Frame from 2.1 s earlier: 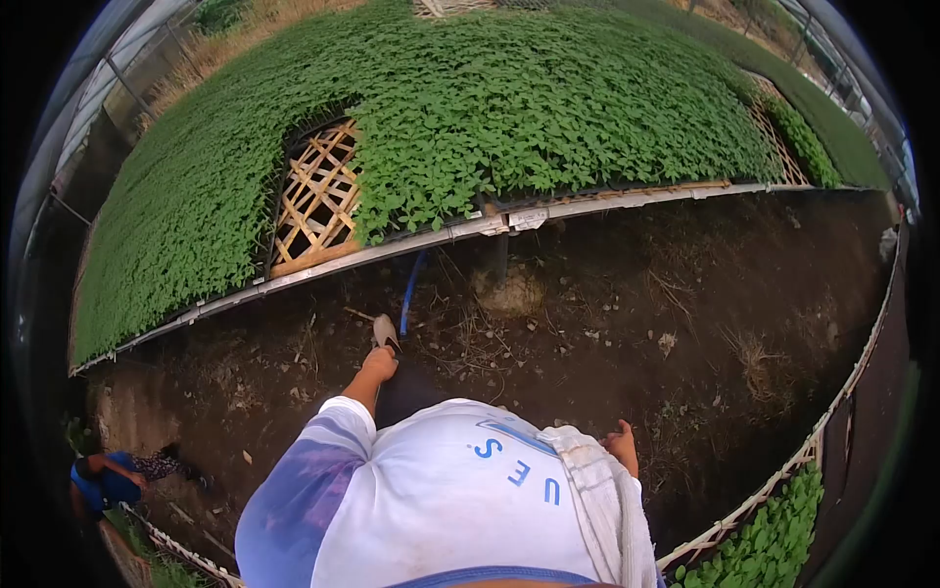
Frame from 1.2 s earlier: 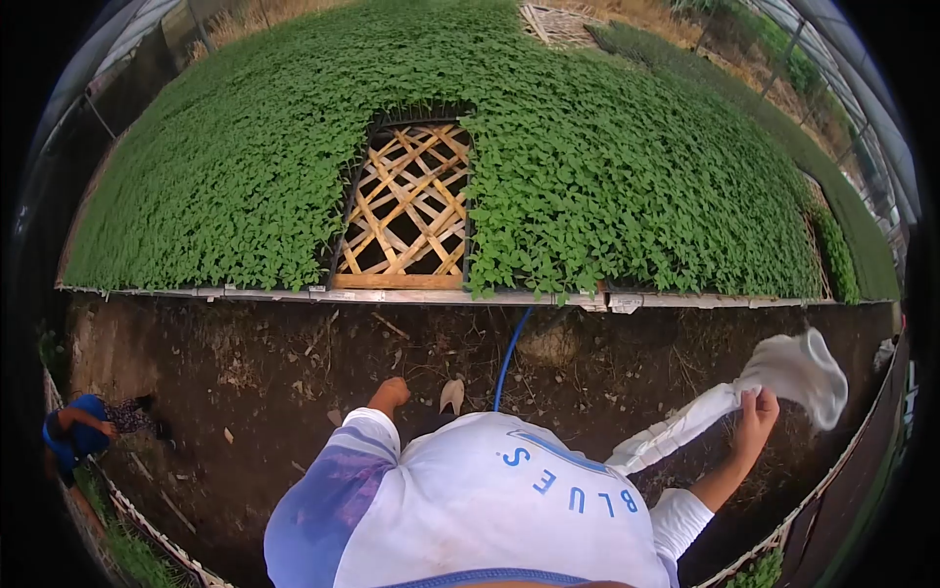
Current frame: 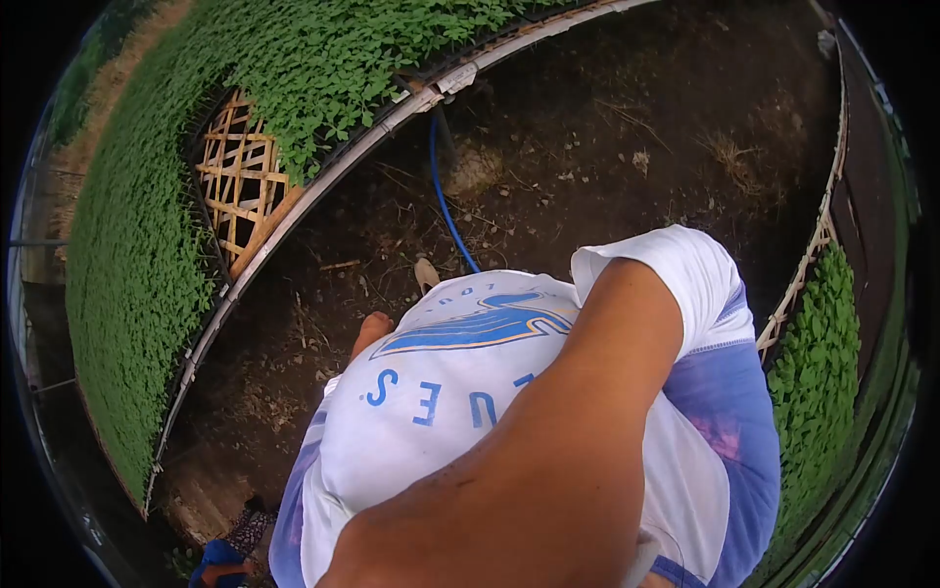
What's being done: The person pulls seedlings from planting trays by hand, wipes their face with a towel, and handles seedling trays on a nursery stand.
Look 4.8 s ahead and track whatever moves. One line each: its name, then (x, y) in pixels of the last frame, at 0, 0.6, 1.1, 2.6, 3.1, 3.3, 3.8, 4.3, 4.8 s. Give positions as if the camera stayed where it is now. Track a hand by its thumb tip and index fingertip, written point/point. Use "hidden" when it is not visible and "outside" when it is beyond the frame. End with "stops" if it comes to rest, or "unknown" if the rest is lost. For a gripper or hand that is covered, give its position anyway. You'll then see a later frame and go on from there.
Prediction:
white towel: (643, 556) (644, 409) (727, 185) (299, 208) stops
densely planted seedling tray: (316, 96) (316, 96) (316, 96) (319, 110) (314, 86) (305, 79) (293, 93) stops
left hand: (395, 324)/(387, 323) (399, 303)/(393, 302) (397, 281)/(390, 277) (268, 127)/(266, 125) (274, 139)/(270, 138) (264, 139)/(262, 139) (283, 214)/(275, 211) (395, 391)/(394, 395) (415, 440)/(412, 440)
right hand: outside (840, 502)/(774, 514) (832, 150)/(787, 109) (466, 52)/(472, 53) (460, 44)/(463, 46) (463, 68)/(470, 70) (555, 154)/(560, 157) (547, 220)/(550, 221) (453, 263)/(453, 258)

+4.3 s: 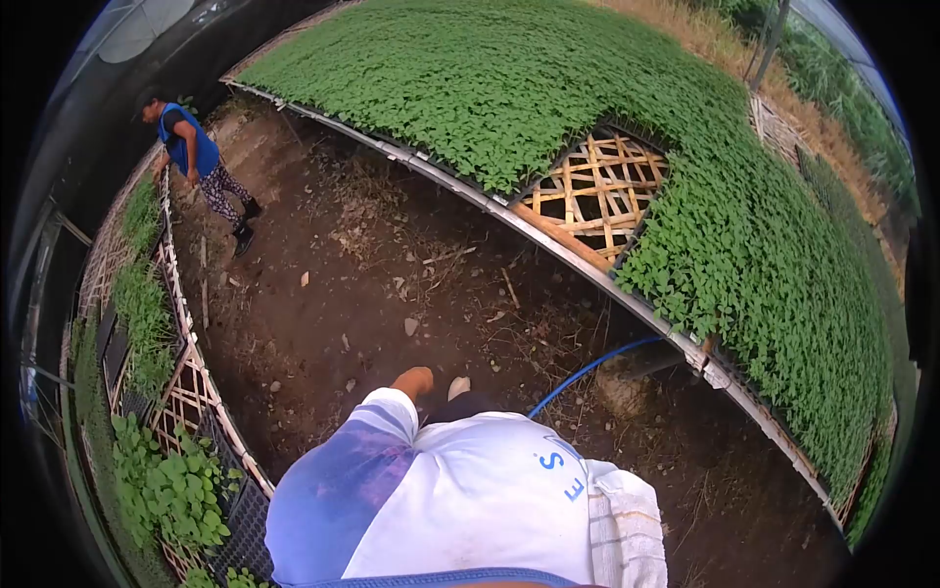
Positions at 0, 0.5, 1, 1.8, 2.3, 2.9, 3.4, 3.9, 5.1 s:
left hand: (432, 386)/(426, 385) (381, 407)/(379, 403) (329, 401)/(331, 399) (335, 398)/(337, 401) (341, 412)/(343, 411) (354, 398)/(352, 393) (362, 459)/(360, 461) (324, 429)/(324, 433) (240, 319)/(242, 322)
right hand: (613, 482)/(610, 484) (567, 420)/(569, 418) (530, 406)/(533, 407) (498, 385)/(502, 385) (484, 374)/(488, 374) (508, 357)/(510, 357) (492, 342)/(494, 346) (410, 302)/(415, 306) (262, 224)/(263, 226)

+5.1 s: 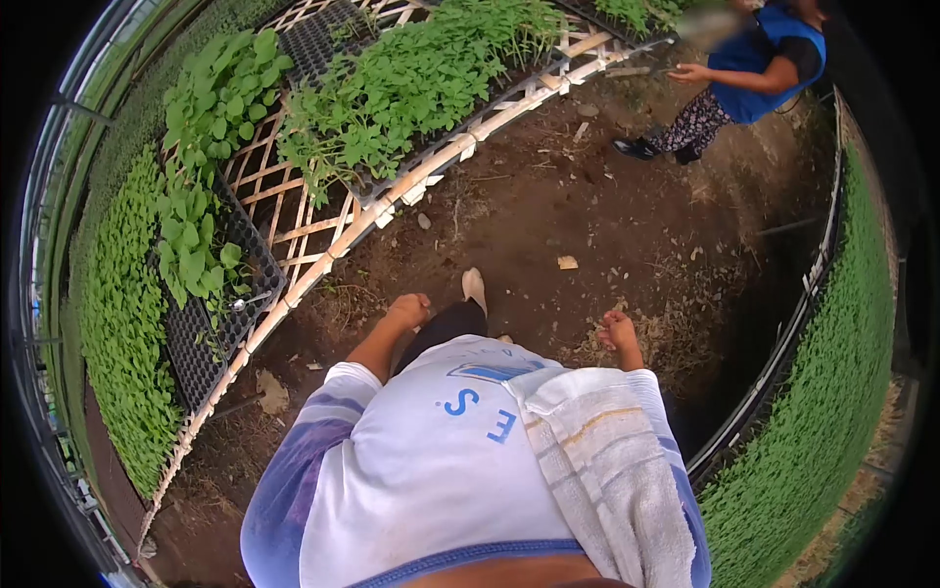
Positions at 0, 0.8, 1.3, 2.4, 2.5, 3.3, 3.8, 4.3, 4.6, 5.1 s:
sparsely planted black seedling tray: (629, 15) (629, 15) (629, 15) (629, 15) (629, 15) outside outside (619, 6) stops
single seedling with soil plug: hidden hidden hidden hidden hidden hidden hidden (658, 14) (662, 14) outside
left hand: (425, 311)/(425, 306) (531, 180)/(532, 178) (607, 18)/(607, 21) outside outside (617, 2)/(618, 6) (639, 15)/(643, 12) (656, 20)/(653, 15) (660, 19)/(658, 20) outside
right hand: (604, 317)/(602, 316) (615, 237)/(610, 239) (652, 168)/(647, 171) (641, 94)/(635, 99) (645, 66)/(636, 73) (651, 16)/(640, 21) (664, 21)/(658, 29) (656, 27)/(659, 30) (657, 26)/(664, 34) (658, 33)/(665, 44)

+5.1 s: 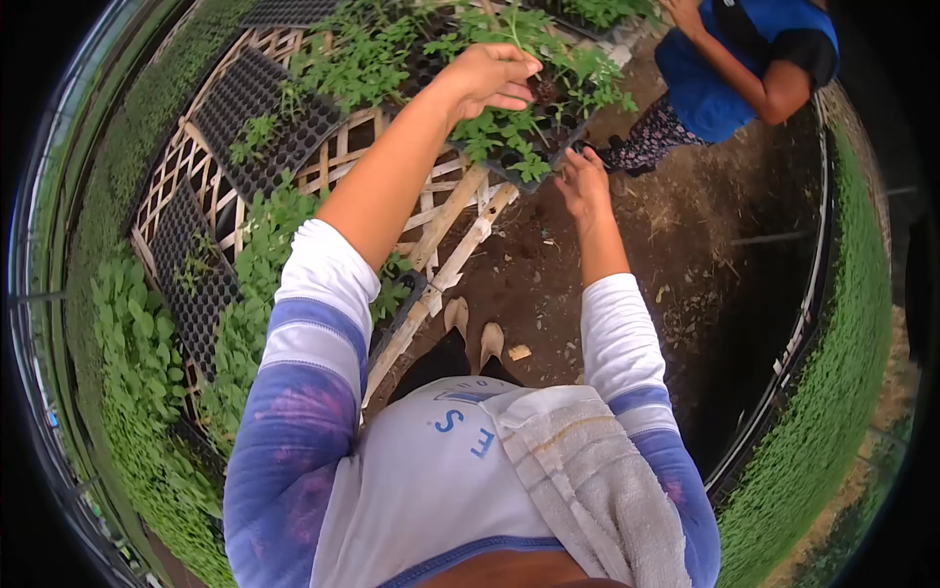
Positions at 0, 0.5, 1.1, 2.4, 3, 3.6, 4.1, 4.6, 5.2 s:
single seedling with soil plug: (532, 68) (176, 423) (246, 557) (244, 434) (240, 431) hidden hidden hidden hidden
left hand: (535, 68)/(534, 73) (198, 433)/(200, 427) (243, 557)/(243, 552) (252, 436)/(249, 429) (254, 435)/(252, 429) (249, 438)/(246, 429) (179, 435)/(173, 422) (337, 221)/(331, 202) (367, 208)/(362, 195)
right hand: (568, 150)/(583, 147) (489, 194)/(486, 170) (230, 542)/(221, 536) (266, 461)/(257, 451) (266, 468)/(258, 458) (277, 535)/(261, 520) (424, 353)/(430, 340) (595, 192)/(587, 191) (585, 152)/(578, 151)

